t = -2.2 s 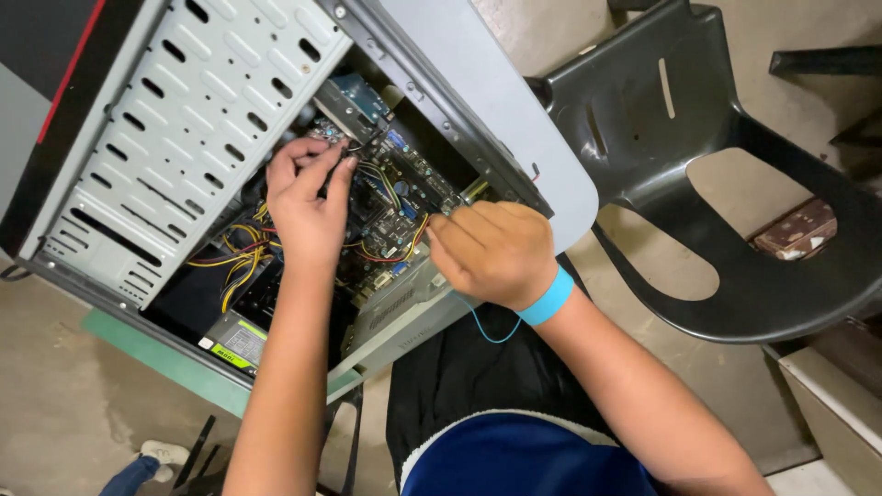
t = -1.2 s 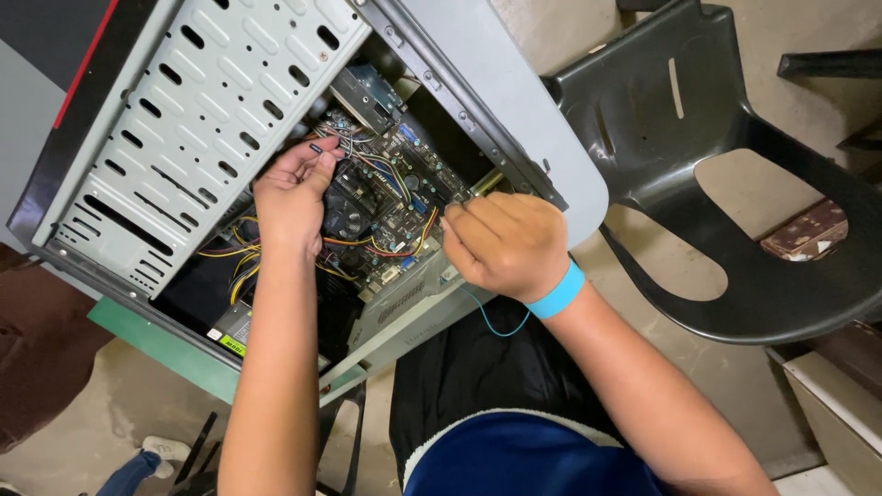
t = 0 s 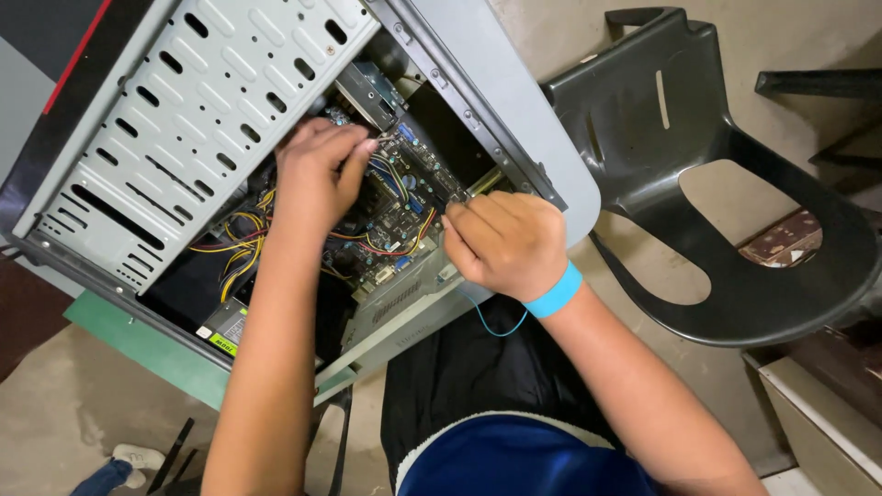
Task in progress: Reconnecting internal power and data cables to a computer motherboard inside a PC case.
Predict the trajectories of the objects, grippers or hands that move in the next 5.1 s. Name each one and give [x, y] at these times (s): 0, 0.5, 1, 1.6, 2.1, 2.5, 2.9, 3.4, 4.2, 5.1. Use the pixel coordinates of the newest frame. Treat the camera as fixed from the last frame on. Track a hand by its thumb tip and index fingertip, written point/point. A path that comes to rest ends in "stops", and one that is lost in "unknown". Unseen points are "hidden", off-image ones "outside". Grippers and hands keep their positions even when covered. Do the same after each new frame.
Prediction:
thin multicolored wire bundle with black connector: [372, 136] [369, 130] [344, 122] [331, 126] [343, 118] [348, 112] hidden hidden hidden hidden
left hand: [370, 147]/[371, 139] [365, 137]/[362, 138] [370, 125]/[354, 135] [349, 113]/[339, 116] [369, 117]/[347, 123] [369, 125]/[360, 123] [354, 109]/[354, 129] [370, 114]/[364, 109] [363, 104]/[350, 109] [376, 99]/[357, 101]
right hand: [444, 213]/[455, 215] [446, 207]/[457, 213] [450, 206]/[457, 211] [450, 210]/[455, 214] [457, 204]/[456, 211] [459, 204]/[460, 210] [458, 205]/[461, 213] [456, 207]/[457, 212] [454, 208]/[462, 213] [462, 205]/[463, 211]

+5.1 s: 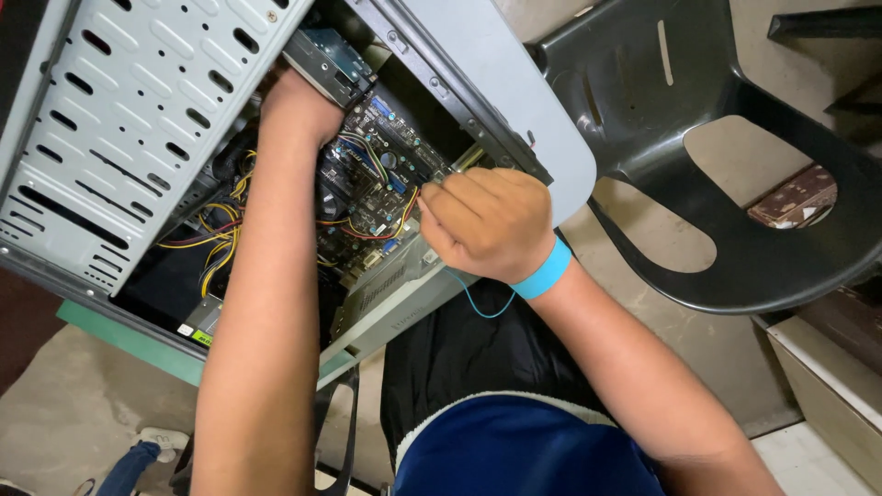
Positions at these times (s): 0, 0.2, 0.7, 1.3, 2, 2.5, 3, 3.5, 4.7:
thin multicolored wire bundle with black connector: hidden hidden [314, 94] [331, 108] hidden hidden hidden hidden hidden
left hand: [344, 75]/[327, 79] [344, 77]/[323, 80] [344, 104]/[327, 92] [358, 120]/[340, 106] [368, 112]/[339, 88] [371, 110]/[342, 89] [368, 114]/[344, 93] [375, 108]/[354, 96] [353, 69]/[335, 91]

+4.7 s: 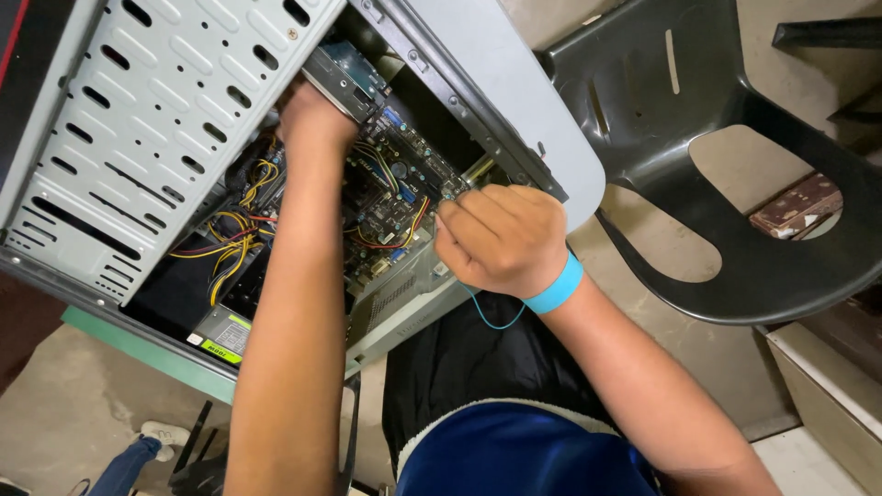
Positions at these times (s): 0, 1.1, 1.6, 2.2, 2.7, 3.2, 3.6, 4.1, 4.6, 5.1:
thin multicolored wire bundle with black connector: hidden hidden [328, 106] [333, 133] [349, 134] [364, 136] [354, 139] [358, 144] [367, 139] hidden
left hand: [361, 76]/[341, 97] [349, 87]/[336, 87] [338, 110]/[334, 119] [359, 133]/[323, 101] [383, 146]/[356, 118] [374, 133]/[357, 113] [364, 141]/[351, 131] [376, 132]/[360, 126] [378, 141]/[365, 131] [364, 134]/[350, 126]
right hand: [446, 204]/[447, 210] [442, 210]/[448, 215] [447, 208]/[451, 212] [437, 211]/[443, 215] [420, 214]/[433, 218] [418, 216]/[431, 219] [418, 213]/[431, 220] [423, 207]/[434, 217] [412, 221]/[425, 222] [413, 228]/[423, 228]

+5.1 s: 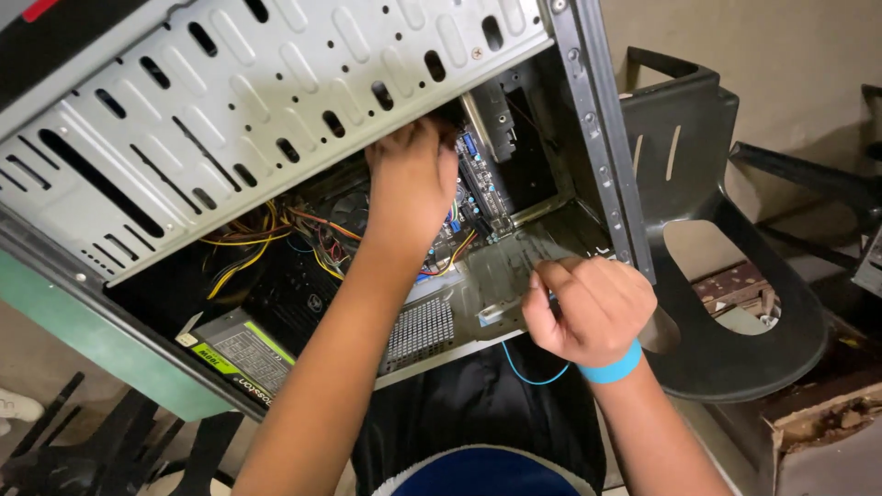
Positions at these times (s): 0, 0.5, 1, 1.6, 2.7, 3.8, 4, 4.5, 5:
left hand: [453, 143]/[438, 128] [456, 149]/[451, 135] [444, 153]/[442, 147] [440, 152]/[448, 138] [457, 139]/[448, 134] [448, 152]/[440, 149] [448, 154]/[440, 152] [455, 157]/[453, 140] [454, 169]/[454, 138]
right hand: [535, 273]/[535, 273] [541, 275]/[541, 272] [546, 270]/[544, 268] [550, 271]/[547, 270] [551, 272]/[548, 271] [555, 266]/[551, 271] stops

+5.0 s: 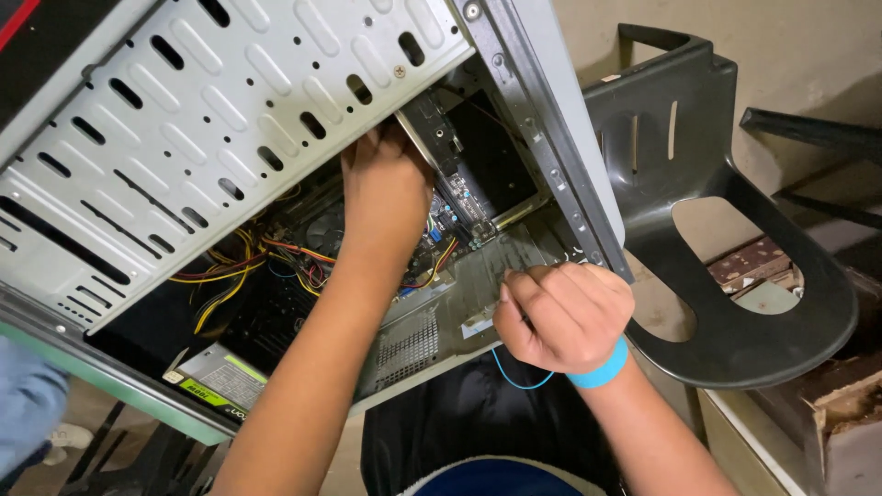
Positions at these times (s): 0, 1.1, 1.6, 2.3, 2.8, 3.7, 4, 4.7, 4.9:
left hand: [420, 179]/[416, 149] [389, 167]/[390, 151] [432, 149]/[365, 106] [430, 144]/[377, 106] [403, 153]/[387, 135] [405, 165]/[383, 151] [405, 166]/[381, 157] [399, 164]/[395, 157] [407, 156]/[400, 151]
right hand: [506, 279]/[503, 282] [495, 293]/[507, 292] [490, 299]/[502, 300] [489, 291]/[502, 294] stops

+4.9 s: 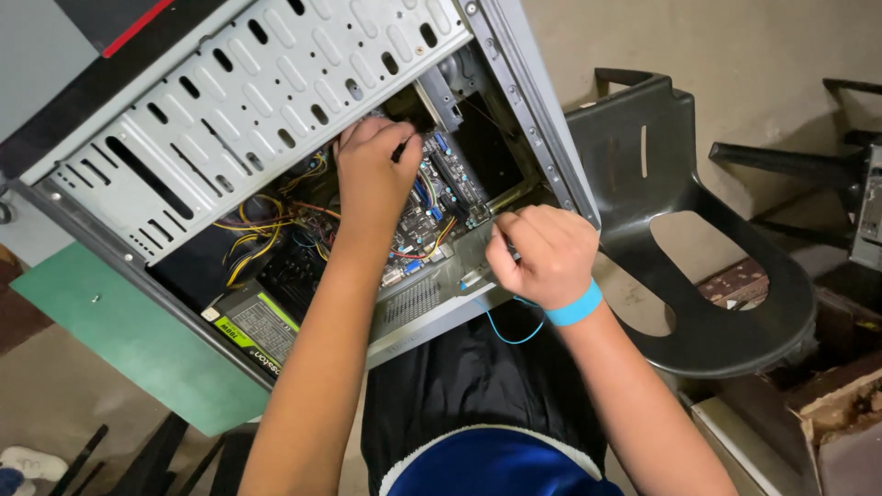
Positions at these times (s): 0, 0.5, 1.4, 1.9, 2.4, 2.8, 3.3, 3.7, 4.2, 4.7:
left hand: [418, 136]/[413, 130] [422, 141]/[410, 143] [411, 143]/[404, 145] [421, 146]/[408, 145] [433, 142]/[419, 134] [428, 141]/[421, 142] [418, 147]/[427, 121] [411, 143]/[427, 120] [418, 128]/[425, 111] [414, 131]/[409, 113]
right hand: [491, 221]/[499, 230] [496, 215]/[502, 224] [507, 212]/[506, 223] [507, 213]/[509, 220] [509, 211]/[510, 221] [508, 213]/[508, 220] [508, 211]/[509, 213] stops

